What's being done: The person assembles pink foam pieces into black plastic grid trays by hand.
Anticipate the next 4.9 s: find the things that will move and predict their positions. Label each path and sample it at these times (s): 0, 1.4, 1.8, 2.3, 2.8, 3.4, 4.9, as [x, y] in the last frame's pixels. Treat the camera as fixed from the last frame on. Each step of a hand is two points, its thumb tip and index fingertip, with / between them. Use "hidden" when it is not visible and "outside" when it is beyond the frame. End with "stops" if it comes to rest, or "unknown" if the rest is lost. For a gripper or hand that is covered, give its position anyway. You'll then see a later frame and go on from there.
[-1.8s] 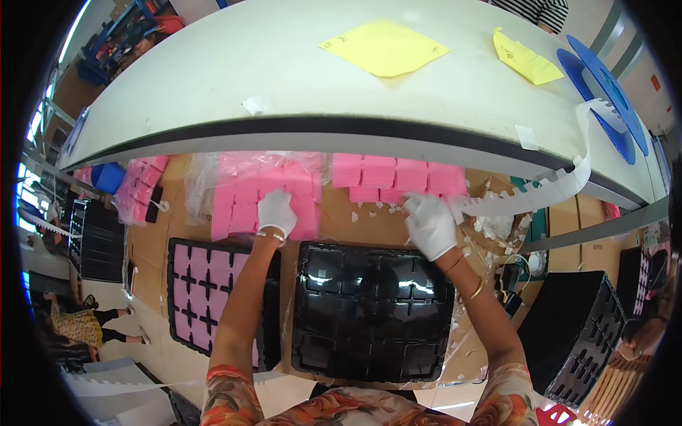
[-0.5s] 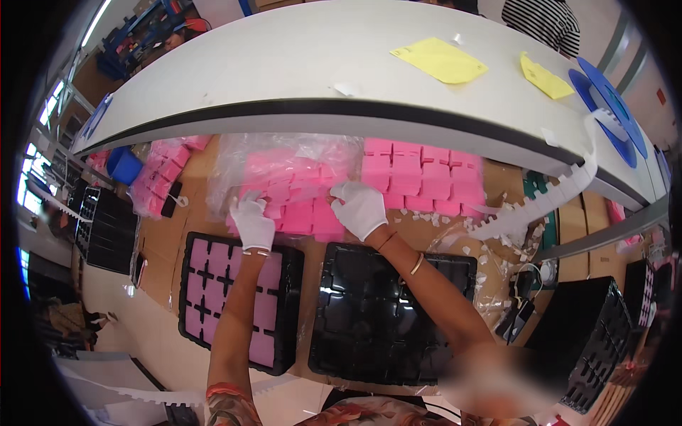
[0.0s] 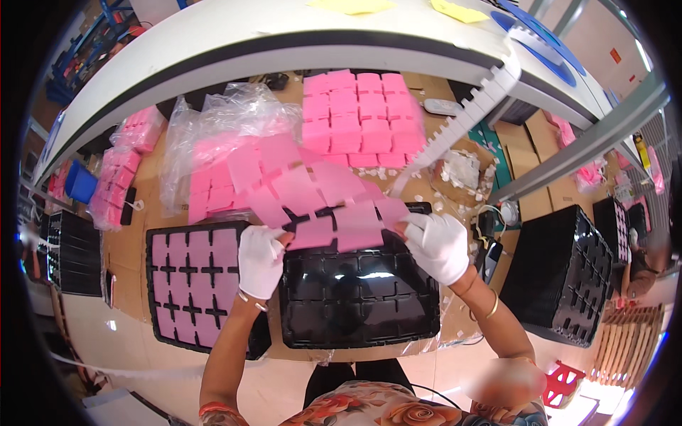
pink foam grid sheet: [309, 194] [386, 164] [413, 174] [368, 231] [359, 262] [357, 274] [359, 279]
left hand: [282, 245]/[284, 236] [349, 160]/[351, 151] [389, 209]/[391, 199] [303, 281]/[308, 275] [296, 313]/[299, 308] [297, 327]/[303, 317] [312, 234]/[317, 226]
right hand: [412, 235]/[406, 229] [454, 184]/[445, 178] [455, 206]/[455, 196] [418, 281]/[418, 277] [416, 317]/[412, 313] [414, 330]/[410, 326] [372, 237]/[360, 235]

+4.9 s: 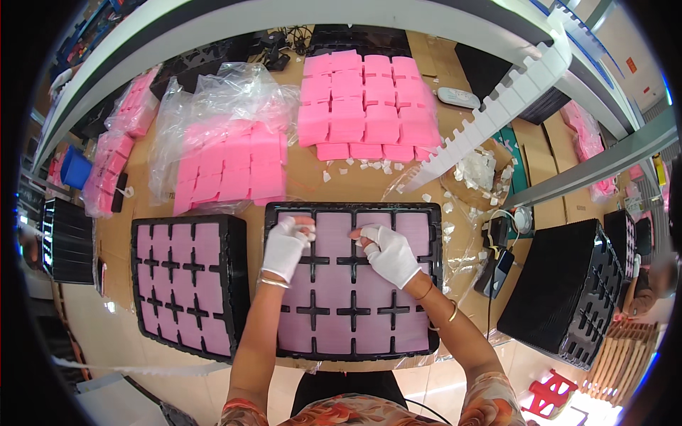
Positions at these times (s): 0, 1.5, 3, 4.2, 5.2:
pink foam grid sheet: [354, 284] [353, 283] [185, 290] [177, 288] [177, 288]
black plastic grid tray: [354, 282] [353, 281] [188, 288] [179, 288] [179, 288]
long white notched tape strip: [144, 370] [144, 370] [144, 370] [77, 309] [147, 384]
left hand: [304, 231]/[311, 222] [289, 320]/[295, 315] [151, 287]/[139, 282] [199, 353]/[200, 344] [274, 323]/[270, 326]
right hand: [370, 239]/[357, 235] [403, 325]/[386, 324] [236, 319]/[255, 292] [238, 373]/[227, 348] [306, 271]/[307, 266]

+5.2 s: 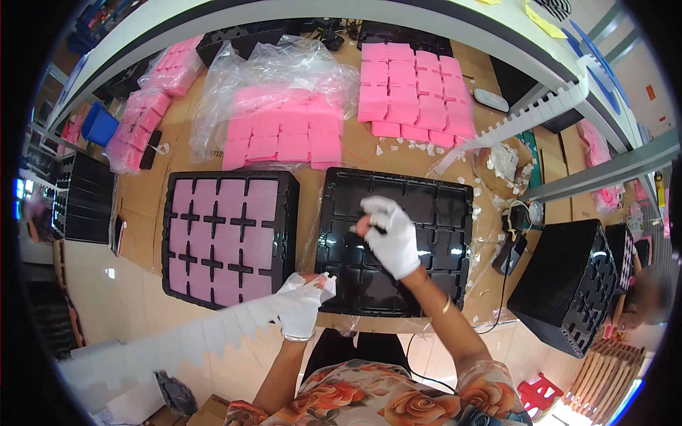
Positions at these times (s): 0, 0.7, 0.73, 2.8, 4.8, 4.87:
long white notched tape strip: [186, 341] [243, 369] [234, 371] [178, 297] [189, 186] [193, 169]
small white tape tab: [355, 229] [354, 200] [354, 201] [367, 188] [345, 323] [345, 325]
left hand: [326, 278]/[319, 282] [337, 279]/[335, 279] [336, 277]/[334, 278] [384, 383]/[377, 381] [271, 301]/[264, 285] [280, 304]/[271, 294]
right hand: [364, 230]/[367, 225] [359, 197]/[363, 179] [358, 198]/[362, 178] [361, 176]/[354, 174] [352, 312]/[341, 311] [350, 318]/[340, 318]

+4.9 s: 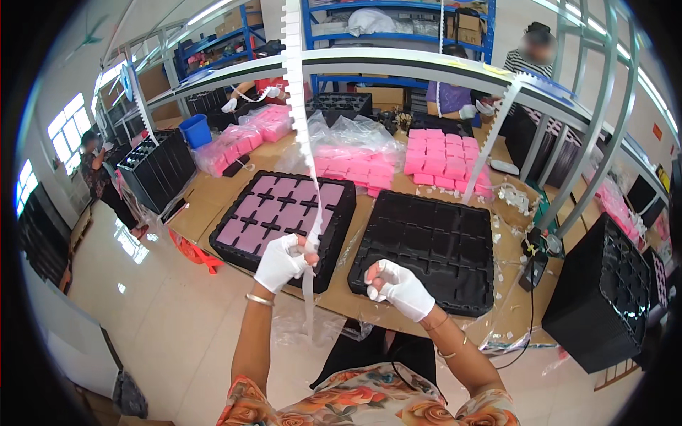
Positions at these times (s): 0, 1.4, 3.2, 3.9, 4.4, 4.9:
long white notched tape strip: [300, 133] [257, 186] [263, 151] [306, 154] [307, 196] [337, 197]
small white tape tab: [373, 292] [470, 227] [454, 251] hidden hidden hidden
left hand: [317, 258]/[313, 249] [376, 306]/[374, 306] [371, 286]/[369, 286] [387, 300]/[382, 295] [340, 281]/[334, 290] [345, 298]/[339, 308]
right hand: [379, 284]/[370, 278] [476, 222]/[476, 224] [458, 254]/[460, 253] [394, 292]/[394, 286] [385, 277]/[386, 277] [384, 271]/[388, 267]

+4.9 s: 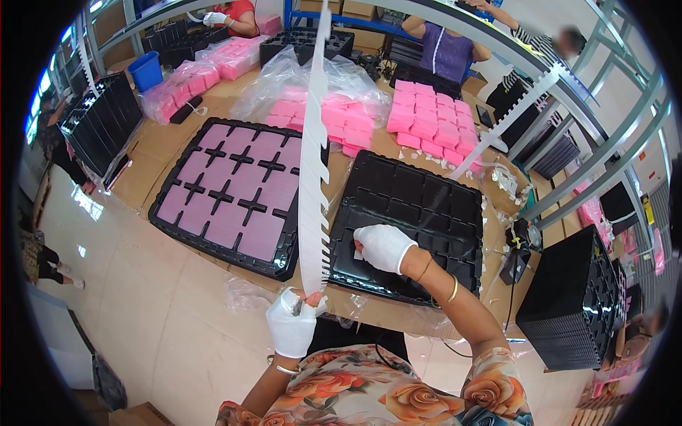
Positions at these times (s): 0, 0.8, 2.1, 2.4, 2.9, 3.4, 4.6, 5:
long white notched tape strip: [312, 165] [293, 173] [282, 148] [267, 124] [174, 183] [179, 190] [184, 186] [191, 186]
left hand: [318, 293]/[311, 303] [322, 294]/[315, 301] [370, 292]/[364, 294] [376, 292]/[366, 290] [300, 296]/[293, 297] [328, 306]/[312, 303] [312, 306]/[306, 305] [320, 303]/[312, 302]
right hand: [361, 253]/[366, 248] [360, 250]/[366, 249] [386, 301]/[386, 294] [401, 312]/[403, 307] [454, 279]/[456, 277] [450, 280]/[452, 280] [457, 283]/[461, 282] [451, 277]/[454, 275]

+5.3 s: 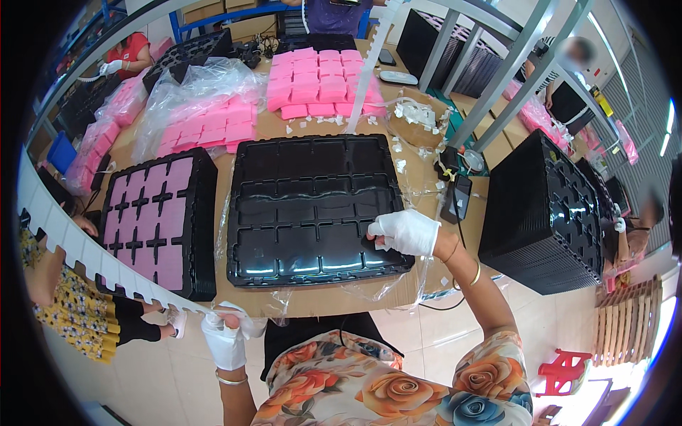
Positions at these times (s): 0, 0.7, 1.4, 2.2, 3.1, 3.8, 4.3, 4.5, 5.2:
long white notched tape strip: [94, 256] [92, 251] [96, 253] [97, 248] [95, 227] [105, 233] [94, 144] [87, 160] [87, 160]
small white tape tab: [378, 245] [381, 244] [376, 242] [380, 242] [384, 240] [402, 230] hidden hidden hidden
left hand: [235, 316]/[238, 317] [229, 316]/[235, 317] [235, 317]/[241, 316] [229, 312]/[236, 313] [226, 307]/[236, 306] [218, 301]/[232, 303] [175, 255]/[181, 257] [182, 169]/[180, 160] [213, 150]/[210, 134]
right hand: [381, 242]/[381, 238] [388, 242]/[386, 239] [385, 247]/[383, 243] [380, 232]/[373, 226] [385, 238]/[393, 241] [413, 228]/[414, 228] [428, 158]/[425, 159] [353, 143]/[351, 140] [244, 131]/[245, 131]

